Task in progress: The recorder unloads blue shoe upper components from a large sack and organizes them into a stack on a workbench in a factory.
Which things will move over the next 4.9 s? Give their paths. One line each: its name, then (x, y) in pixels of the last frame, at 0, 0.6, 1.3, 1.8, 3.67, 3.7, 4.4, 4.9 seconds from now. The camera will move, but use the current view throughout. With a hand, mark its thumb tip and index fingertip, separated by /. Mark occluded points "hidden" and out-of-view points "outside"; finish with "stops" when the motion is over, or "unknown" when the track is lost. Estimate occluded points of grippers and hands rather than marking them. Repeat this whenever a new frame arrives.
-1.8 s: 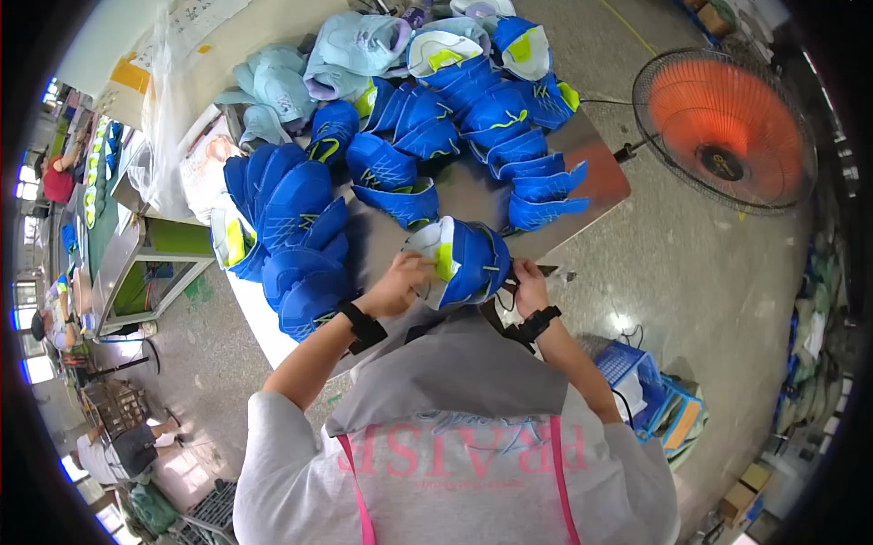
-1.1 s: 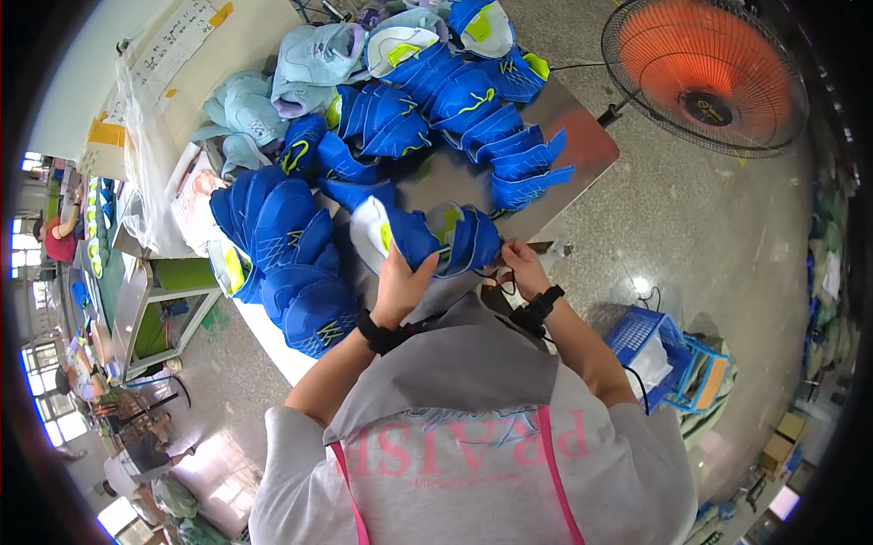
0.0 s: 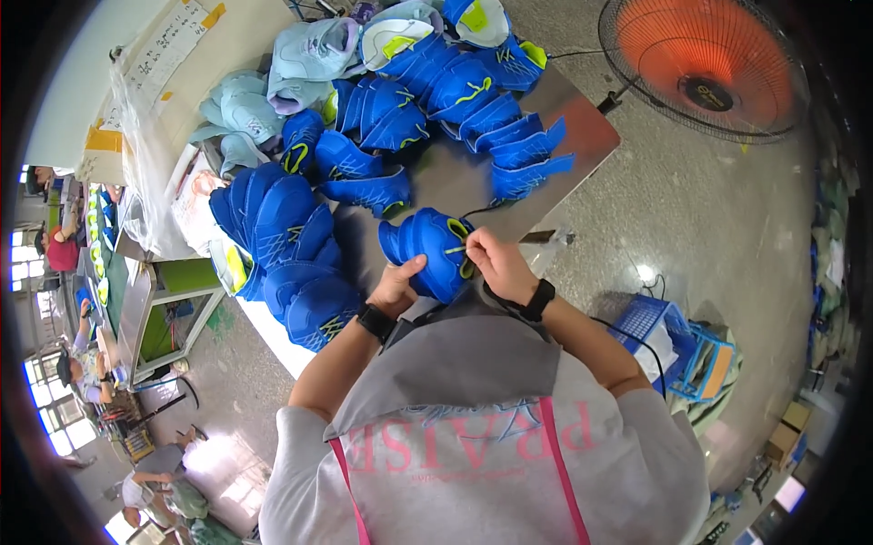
stack of blue shoe uppers: (428, 252) (416, 262) (431, 274) (433, 275) (445, 227) stops
stack of blue shoe uppers: (362, 174) (362, 174) (362, 174) (362, 174) (362, 174) (362, 174) (338, 173) (352, 176)
black cord with metal tip: (464, 247) (457, 274) (492, 256) (496, 255) (432, 227) (435, 230) (429, 244) (447, 216)
left hand: (424, 257)/(431, 235) (415, 281)/(425, 248) (429, 283)/(424, 289) (424, 275)/(434, 264) (436, 231)/(432, 226) (443, 229)/(439, 225) (407, 199)/(383, 171) (368, 170)/(339, 170)
right hand: (473, 246)/(474, 250) (463, 273)/(469, 270) (491, 260)/(479, 254) (497, 260)/(483, 252) (495, 227)/(483, 193) (479, 229)/(466, 190) (439, 246)/(437, 243) (447, 210)/(441, 213)

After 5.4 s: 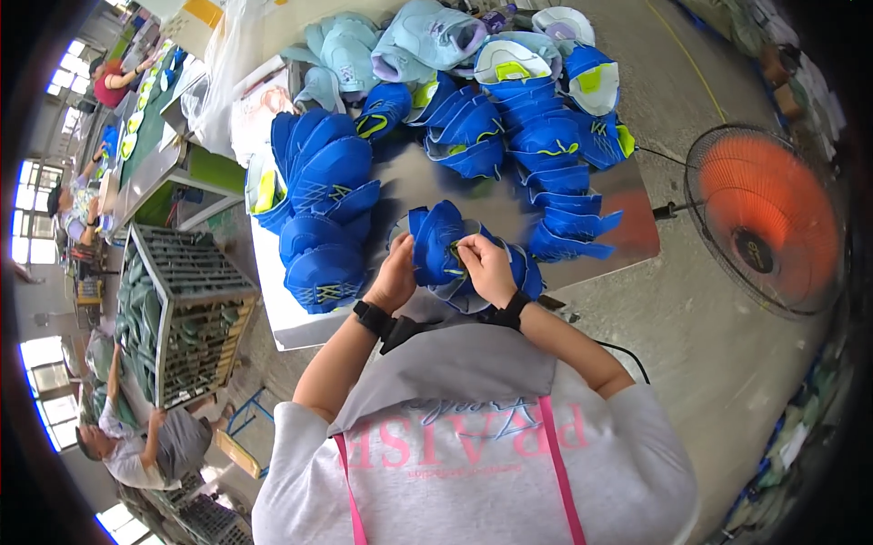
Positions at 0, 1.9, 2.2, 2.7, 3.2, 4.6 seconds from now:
black cord with metal tip: (457, 248) (480, 237) (477, 249) (477, 241) (463, 241) hidden
left hand: (409, 237)/(427, 236) (422, 295)/(423, 296) (430, 287)/(445, 278) (442, 270)/(450, 252) (442, 274)/(451, 254) (449, 114)/(442, 123)
right hand: (462, 246)/(460, 247) (472, 250)/(485, 245) (470, 258)/(480, 248) (468, 257)/(473, 236) (466, 266)/(462, 244) (509, 202)/(503, 204)

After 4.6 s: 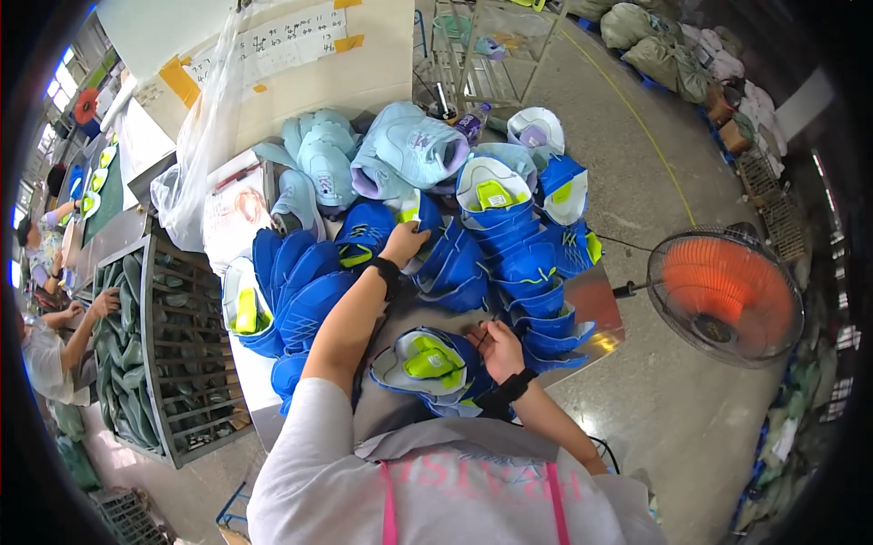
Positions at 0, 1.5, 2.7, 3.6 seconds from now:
stack of blue shoe uppers: (443, 255) (417, 279) (419, 318) (423, 337)
black cord with metal tip: hidden (462, 319) (474, 363) (479, 387)
left hand: (429, 230)/(421, 237) (432, 323)/(390, 282) (426, 347)/(420, 314) (407, 340)/(428, 337)
right hand: (491, 322)/(486, 325) (462, 327)/(456, 327) (467, 350)/(458, 357) (466, 372)/(460, 377)

